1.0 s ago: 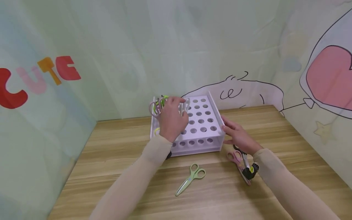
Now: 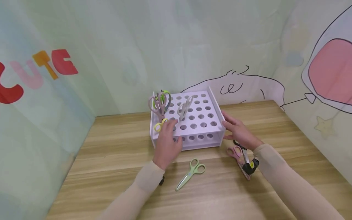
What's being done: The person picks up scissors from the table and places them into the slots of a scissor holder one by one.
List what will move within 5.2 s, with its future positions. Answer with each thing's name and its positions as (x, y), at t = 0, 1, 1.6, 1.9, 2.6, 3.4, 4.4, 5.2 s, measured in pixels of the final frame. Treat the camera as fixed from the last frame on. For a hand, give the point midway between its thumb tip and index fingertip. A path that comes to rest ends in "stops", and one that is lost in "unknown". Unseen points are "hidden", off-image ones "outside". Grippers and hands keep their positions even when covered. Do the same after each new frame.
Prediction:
light green scissors: (191, 173) (191, 173) (191, 173) (191, 173) (191, 172) (192, 172) (193, 174) (191, 153)
left hand: (173, 128) (180, 142) (185, 148) (186, 154) (185, 168) (185, 169) (190, 166) (185, 142)

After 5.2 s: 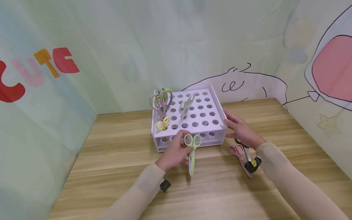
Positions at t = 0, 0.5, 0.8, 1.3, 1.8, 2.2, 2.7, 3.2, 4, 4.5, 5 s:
light green scissors: (193, 152) (185, 133) (181, 122) (178, 115) (182, 117) (184, 121) (185, 122) stops
left hand: (187, 141) (177, 123) (171, 115) (166, 108) (172, 111) (176, 117) (177, 122) (177, 122) (173, 118) (163, 118) (153, 118)

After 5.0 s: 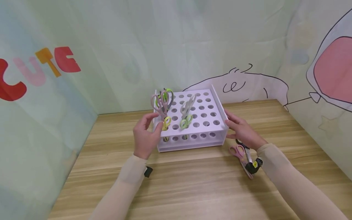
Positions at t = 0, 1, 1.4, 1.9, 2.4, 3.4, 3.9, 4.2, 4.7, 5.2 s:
right hand: (217, 114) (217, 114) (217, 114) (221, 115) (225, 136) (229, 151) (233, 152) (230, 152) (228, 151) (227, 149)

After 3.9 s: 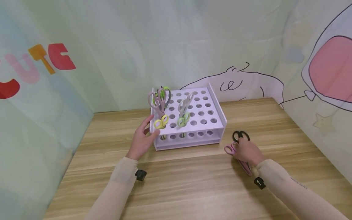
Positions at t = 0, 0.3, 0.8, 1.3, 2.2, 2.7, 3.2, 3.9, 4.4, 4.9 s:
pink scissors: (237, 156) (235, 155) (235, 155) (237, 152) (236, 143) (230, 130) (222, 119) (215, 109) (210, 110) (205, 115)
right hand: (230, 150) (228, 150) (226, 150) (224, 147) (223, 136) (219, 121) (214, 109) (211, 101) (204, 104) (197, 111)

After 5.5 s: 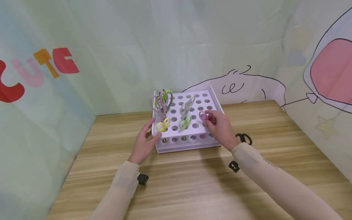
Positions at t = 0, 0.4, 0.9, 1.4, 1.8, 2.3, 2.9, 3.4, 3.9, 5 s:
black-handled scissors: (244, 140) (244, 140) (244, 140) (244, 140) (244, 140) (244, 140) (244, 140) (251, 148) stops
right hand: (198, 117) (197, 119) (198, 120) (201, 117) (208, 114) (221, 113) (231, 124) (236, 138) (236, 145) (235, 142)

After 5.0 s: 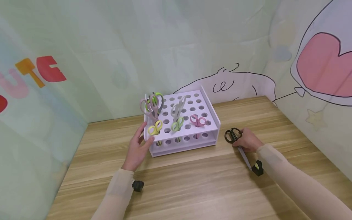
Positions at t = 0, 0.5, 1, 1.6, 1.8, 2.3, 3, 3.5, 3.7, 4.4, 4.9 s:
black-handled scissors: (238, 145) (237, 141) (237, 132) (234, 118) (233, 115) (230, 100) (214, 95) (203, 99) (198, 102) (190, 111) (191, 112)
right hand: (229, 140) (227, 139) (226, 131) (224, 113) (225, 109) (225, 94) (211, 90) (201, 94) (197, 97) (191, 107) (191, 110)

